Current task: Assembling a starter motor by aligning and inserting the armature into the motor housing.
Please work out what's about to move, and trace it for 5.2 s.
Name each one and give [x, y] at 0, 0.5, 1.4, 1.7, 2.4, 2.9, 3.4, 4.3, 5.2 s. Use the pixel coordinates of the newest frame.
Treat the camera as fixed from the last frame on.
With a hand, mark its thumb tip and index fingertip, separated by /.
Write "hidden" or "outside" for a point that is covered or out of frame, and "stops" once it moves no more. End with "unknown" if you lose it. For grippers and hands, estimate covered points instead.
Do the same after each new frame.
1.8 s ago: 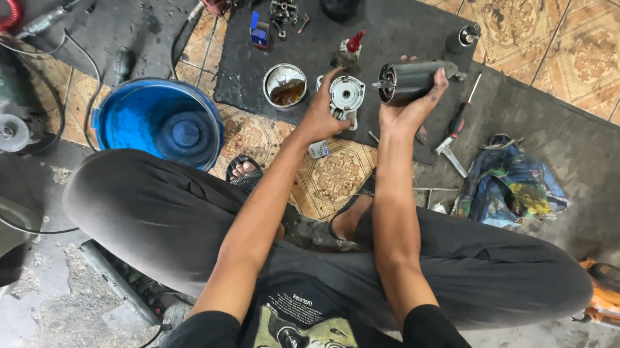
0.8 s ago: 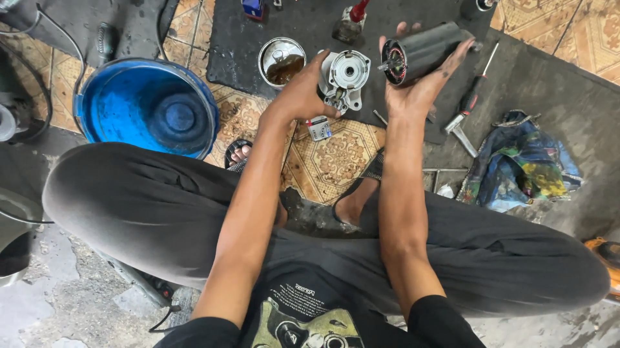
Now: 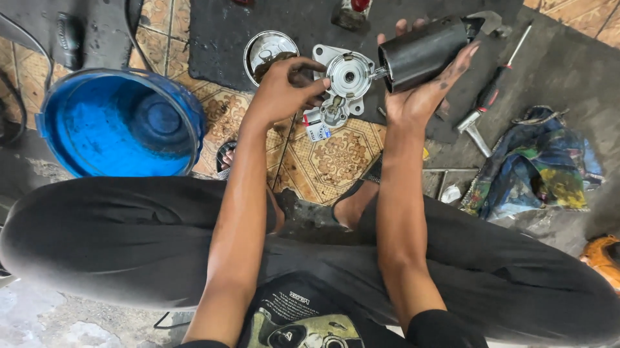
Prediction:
armature with copper commutator: [381, 72] [376, 76] [380, 73] [380, 72] [381, 74] [383, 76] [384, 76] [405, 69] [405, 71]
left hand: [327, 86]/[324, 72] [329, 104]/[324, 76] [335, 111]/[321, 65] [338, 109]/[320, 64] [336, 108]/[316, 56] [330, 116]/[328, 52] [330, 120]/[340, 52] [331, 114]/[341, 48] [332, 114]/[340, 50]
right hand: [474, 59]/[453, 25] [469, 56]/[433, 26] [478, 58]/[442, 19] [477, 57]/[446, 19] [479, 56]/[441, 21] [478, 60]/[442, 25] [473, 57]/[434, 28] [473, 51]/[461, 25] [474, 54]/[454, 24]

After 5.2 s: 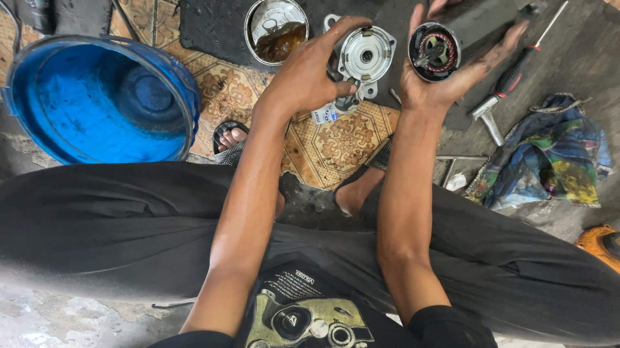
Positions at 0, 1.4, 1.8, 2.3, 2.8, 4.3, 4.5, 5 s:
black cylindrical motor housing: [460, 35] [455, 33] [449, 30] [444, 31] [429, 35] [402, 46] [404, 52] [451, 52]
armature with copper commutator: [433, 52] [420, 44] [410, 42] [388, 49] [372, 54] [420, 48] [425, 52] [410, 95]
silver starter drive-end housing: [364, 58] [370, 59] [370, 59] [368, 59] [362, 59] [350, 56] [348, 63] [386, 84]
left hand: [345, 96]/[364, 21] [348, 94]/[370, 19] [348, 94]/[369, 20] [349, 93]/[368, 20] [348, 93]/[368, 19] [362, 94]/[352, 4] [364, 93]/outside [419, 96]/outside
right hand: [517, 40]/[498, 0] [504, 39]/[514, 8] [494, 35]/[507, 6] [495, 34]/outside [464, 36]/outside [378, 61]/[429, 6] [389, 63]/[434, 12] [493, 48]/[496, 7]

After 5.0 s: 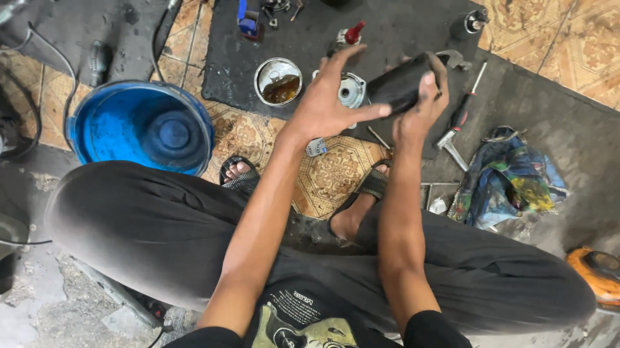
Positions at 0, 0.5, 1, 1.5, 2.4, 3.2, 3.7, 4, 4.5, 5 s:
black cylindrical motor housing: [402, 85] [386, 107] [371, 73] [378, 95] [383, 106] [388, 109] [384, 112] [381, 114] [374, 109] [376, 116]
armature with copper commutator: [376, 115] [373, 143] [371, 105] [375, 125] [381, 134] [380, 74] [378, 76] [373, 76] [381, 134] [375, 140]
left hand: [383, 114]/[363, 49] [415, 81]/[404, 75] [356, 35]/[379, 52] [371, 58]/[372, 71] [393, 71]/[382, 67] [402, 85]/[386, 63] [394, 91]/[377, 61] [398, 94]/[378, 74] [378, 77]/[377, 86] [376, 89]/[382, 98]
right hand: [427, 78]/[426, 55] [437, 75]/[406, 72] [391, 140]/[411, 97] [376, 138]/[396, 118] [380, 135]/[392, 128] [382, 129]/[395, 137] [384, 127]/[395, 140] [379, 125]/[394, 137] [368, 132]/[387, 129] [367, 147]/[387, 140]

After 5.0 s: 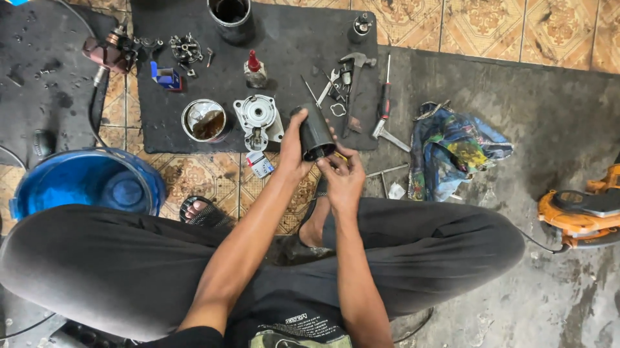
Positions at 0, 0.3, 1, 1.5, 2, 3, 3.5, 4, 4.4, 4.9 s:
black cylindrical motor housing: [315, 133] [317, 136] [315, 134] [320, 149] [317, 153] [321, 158] [310, 174] [277, 185] [274, 183] [286, 178]
armature with copper commutator: [323, 155] [324, 156] [300, 113] [303, 124] [303, 132] [321, 130] [318, 148] [329, 105] [300, 76] [293, 75]
left hand: [305, 111]/[316, 117] [310, 116]/[312, 123] [319, 117]/[311, 119] [331, 132]/[311, 130] [319, 134]/[310, 137] [331, 145]/[325, 135] [333, 167]/[322, 149] [301, 193]/[269, 128] [291, 168]/[266, 154] [277, 161]/[280, 158]
right hand: [318, 162]/[336, 151] [321, 153]/[339, 153] [321, 150]/[336, 151] [332, 155]/[337, 157] [324, 167]/[338, 156] [443, 151]/[456, 151] [313, 136]/[310, 151] [339, 75]/[328, 91] [290, 80]/[296, 58] [287, 68]/[292, 51]

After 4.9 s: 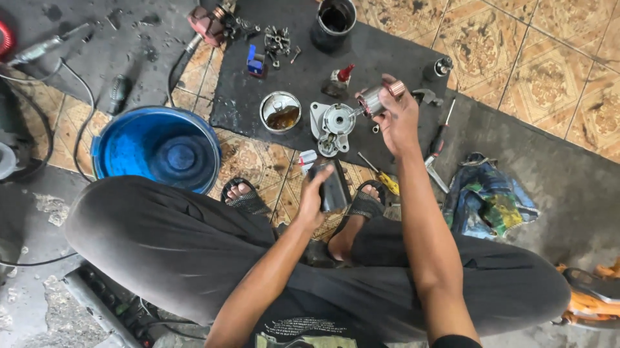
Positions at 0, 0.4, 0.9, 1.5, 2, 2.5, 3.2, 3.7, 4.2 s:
black cylindrical motor housing: [330, 187] [329, 179] [332, 176] stops
armature with copper commutator: [379, 98] [363, 107] [353, 110] [345, 118] [342, 120] [343, 119] [346, 116] [346, 117] [357, 111]
left hand: [330, 169]/[329, 166] [320, 158]/[332, 158] stops
right hand: [379, 91]/[384, 76] [348, 112]/[364, 93] [340, 121]/[353, 98] [339, 134]/[340, 107] [355, 133]/[339, 117] [353, 132]/[350, 112] [347, 128]/[356, 112] [352, 133]/[352, 111] [360, 120]/[362, 96]

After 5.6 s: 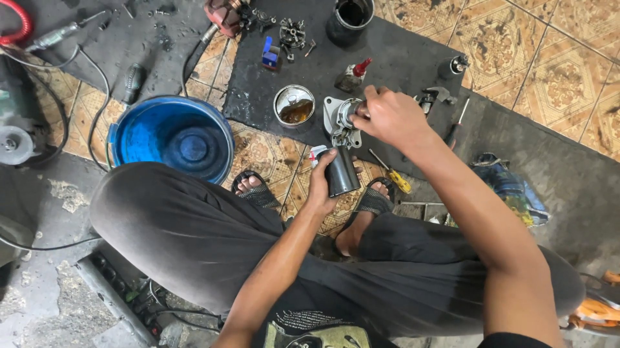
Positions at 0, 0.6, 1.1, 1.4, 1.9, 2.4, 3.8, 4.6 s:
black cylindrical motor housing: [340, 171] [340, 173] [338, 175] [341, 175] [339, 180] [389, 183] [444, 106] [454, 112]
left hand: [331, 151]/[343, 153] [331, 152]/[338, 153] [330, 153]/[340, 154] [330, 152]/[342, 154] [326, 156]/[342, 158] [412, 207]/[385, 111] [384, 145]/[401, 121] [394, 155]/[409, 122]
right hand: [357, 117]/[375, 105] [366, 136]/[348, 102] [373, 132]/[354, 101] [353, 112]/[383, 120] [431, 164]/[437, 137] [404, 219]/[411, 113] [490, 98]/[448, 84] [502, 112]/[455, 106]

